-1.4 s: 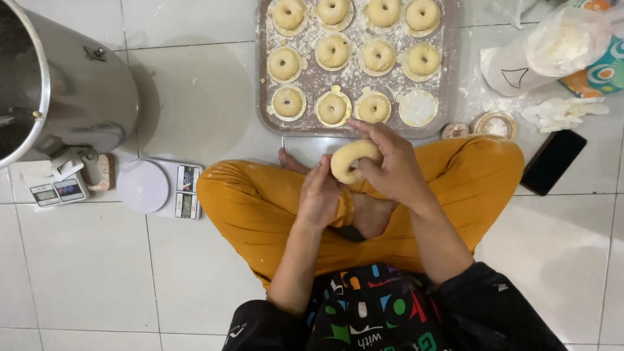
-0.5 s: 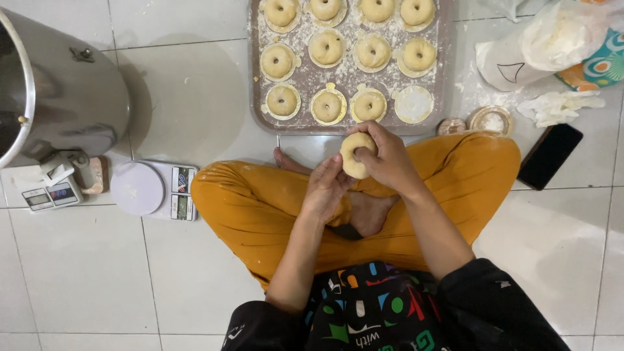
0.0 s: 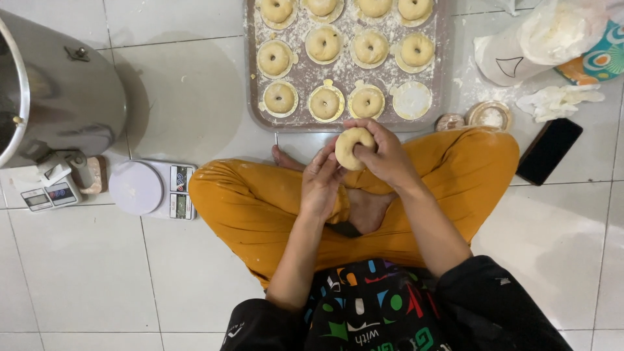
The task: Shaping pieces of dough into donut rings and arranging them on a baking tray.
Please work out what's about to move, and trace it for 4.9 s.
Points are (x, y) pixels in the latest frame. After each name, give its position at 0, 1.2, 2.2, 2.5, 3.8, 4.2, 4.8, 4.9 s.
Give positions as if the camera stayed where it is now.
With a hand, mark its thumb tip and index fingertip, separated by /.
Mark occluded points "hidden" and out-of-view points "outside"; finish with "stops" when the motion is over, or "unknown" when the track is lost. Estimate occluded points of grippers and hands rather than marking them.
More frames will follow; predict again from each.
pale yellow dough ring: (355, 148) (355, 154) (352, 151) (340, 143) (342, 151) (345, 156) (359, 151) (358, 153)
left hand: (335, 153)/(338, 138) (333, 156)/(340, 145) (333, 149)/(340, 145) (307, 145)/(327, 120) (308, 138)/(339, 124) (340, 145)/(343, 126) (335, 149)/(340, 132) (336, 151)/(344, 139)
right hand: (355, 147)/(346, 121) (360, 149)/(348, 130) (351, 151)/(344, 123) (342, 144)/(344, 110) (333, 198)/(332, 156) (369, 156)/(372, 117) (362, 156)/(359, 130) (359, 153)/(362, 131)

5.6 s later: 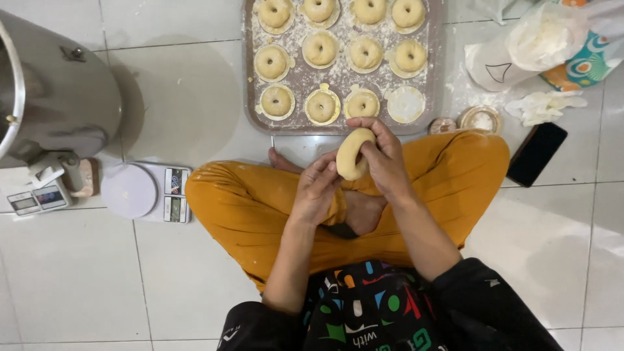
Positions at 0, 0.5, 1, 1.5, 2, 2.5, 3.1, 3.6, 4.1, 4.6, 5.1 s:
pale yellow dough ring: (355, 153) (349, 153) (357, 154) (355, 149) (368, 141) (365, 147) (361, 146) (360, 137) (358, 140) stops
left hand: (333, 162)/(343, 148) (328, 154)/(338, 144) (337, 157)/(341, 141) (331, 150)/(341, 146) (359, 142)/(352, 130) (343, 139)/(348, 130) (342, 145)/(348, 142) (344, 152)/(345, 142) (339, 147)/(343, 133) (334, 146)/(344, 139) (340, 145)/(346, 146)
right hand: (364, 144)/(350, 119) (368, 155)/(350, 118) (355, 154)/(345, 126) (379, 151)/(360, 118) (376, 148)/(371, 111) (363, 147)/(352, 127) (364, 144)/(349, 126) (362, 138)/(352, 113) (359, 140)/(356, 117) (360, 151)/(347, 120) (366, 140)/(357, 119)

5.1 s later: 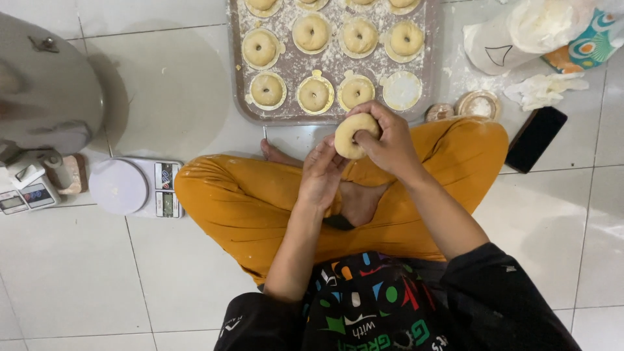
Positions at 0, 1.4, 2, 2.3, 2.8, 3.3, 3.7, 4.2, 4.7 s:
pale yellow dough ring: (356, 136) (410, 81) (411, 78) (413, 73) (414, 76) stops
left hand: (333, 139)/(339, 140) (403, 82)/(398, 73) (392, 82)/(391, 64) (397, 94)/(395, 68) (396, 95)/(390, 70) (393, 99)/(388, 78) (397, 93)/(388, 76) (393, 80)/(387, 66) (391, 76)/(389, 65)
right hand: (360, 132)/(351, 110) (416, 81)/(412, 70) (428, 76)/(419, 65) (424, 86)/(404, 78) (428, 90)/(410, 84) (431, 81)/(419, 53) (431, 80)/(418, 58) (428, 82)/(406, 68) (429, 59)/(421, 62)

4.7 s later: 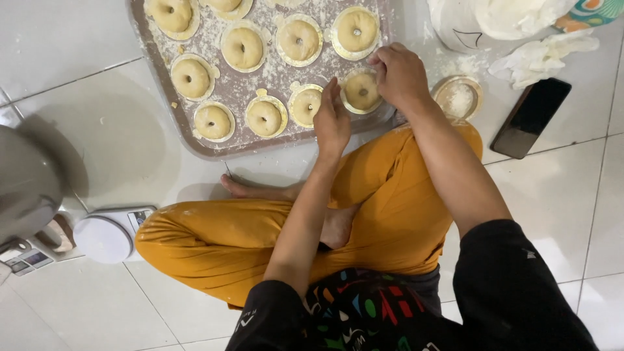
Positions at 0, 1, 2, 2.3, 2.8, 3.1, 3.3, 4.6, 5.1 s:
left hand: (336, 95)/(334, 79) (358, 118)/(370, 105) (343, 102)/(344, 82) (336, 112)/(346, 85) (335, 120)/(341, 95) (339, 122)/(343, 91) (344, 115)/(359, 91) (357, 101)/(360, 102) (335, 117)/(346, 88)
right hand: (380, 63)/(372, 66) (397, 81)/(386, 83) (381, 81)/(369, 73) (376, 101)/(364, 94) (382, 86)/(371, 89) (385, 77)/(377, 75) (390, 92)/(380, 65) (389, 93)/(384, 71) (389, 73)/(378, 71)

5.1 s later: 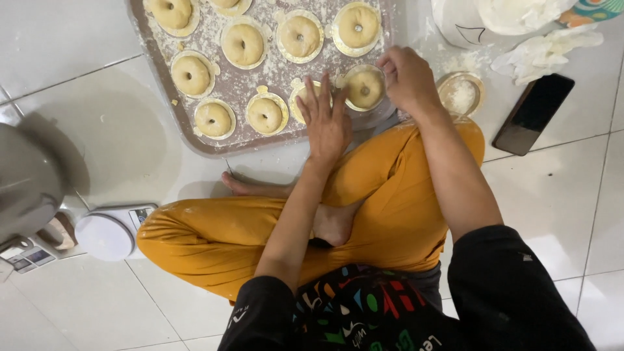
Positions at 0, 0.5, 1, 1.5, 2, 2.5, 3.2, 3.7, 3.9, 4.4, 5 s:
pale yellow dough ring: (365, 89) (363, 88) (363, 87) (361, 92) (362, 95) (369, 86) (370, 86) (369, 87) (368, 87) (369, 86) (372, 76)
left hand: (335, 114)/(347, 85) (341, 115)/(345, 90) (341, 111)/(341, 85) (362, 127)/(366, 111) (344, 119)/(342, 101) (363, 87)/(357, 65) (361, 82)/(363, 71) (361, 85)/(364, 66) (353, 80)/(357, 63) (365, 113)/(368, 92) (359, 89)/(371, 74)
right hand: (390, 70)/(379, 67) (380, 96)/(361, 93) (383, 91)/(377, 90) (377, 98)/(366, 98) (374, 106)/(371, 92) (381, 78)/(377, 63) (379, 104)/(375, 89) (383, 100)/(383, 100) (385, 96)/(383, 99) (395, 74)/(393, 70) (379, 107)/(387, 65)

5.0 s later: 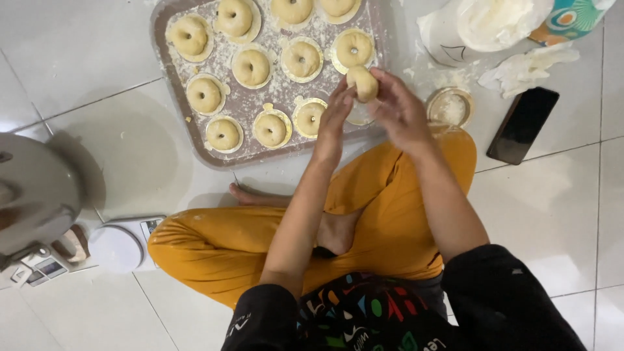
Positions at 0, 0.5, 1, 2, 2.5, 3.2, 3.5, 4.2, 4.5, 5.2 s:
pale yellow dough ring: (362, 84) (340, 181) (326, 230) (322, 222) (323, 228) (331, 204) (327, 206) (292, 216) (299, 227) (300, 228)
left hand: (350, 94)/(362, 84) (333, 175)/(326, 153) (299, 208)/(310, 186) (292, 224)/(304, 208) (300, 222)/(310, 213) (310, 196)/(316, 192) (304, 213)/(304, 188) (287, 218)/(282, 186) (294, 230)/(291, 202) (247, 234)/(287, 197)
right hand: (369, 111)/(375, 75) (340, 199)/(335, 140) (312, 243)/(294, 207) (324, 222)/(312, 198) (319, 236)/(299, 210) (328, 211)/(313, 186) (332, 206)/(323, 182) (306, 229)/(306, 217) (319, 228)/(324, 211) (349, 241)/(336, 221)

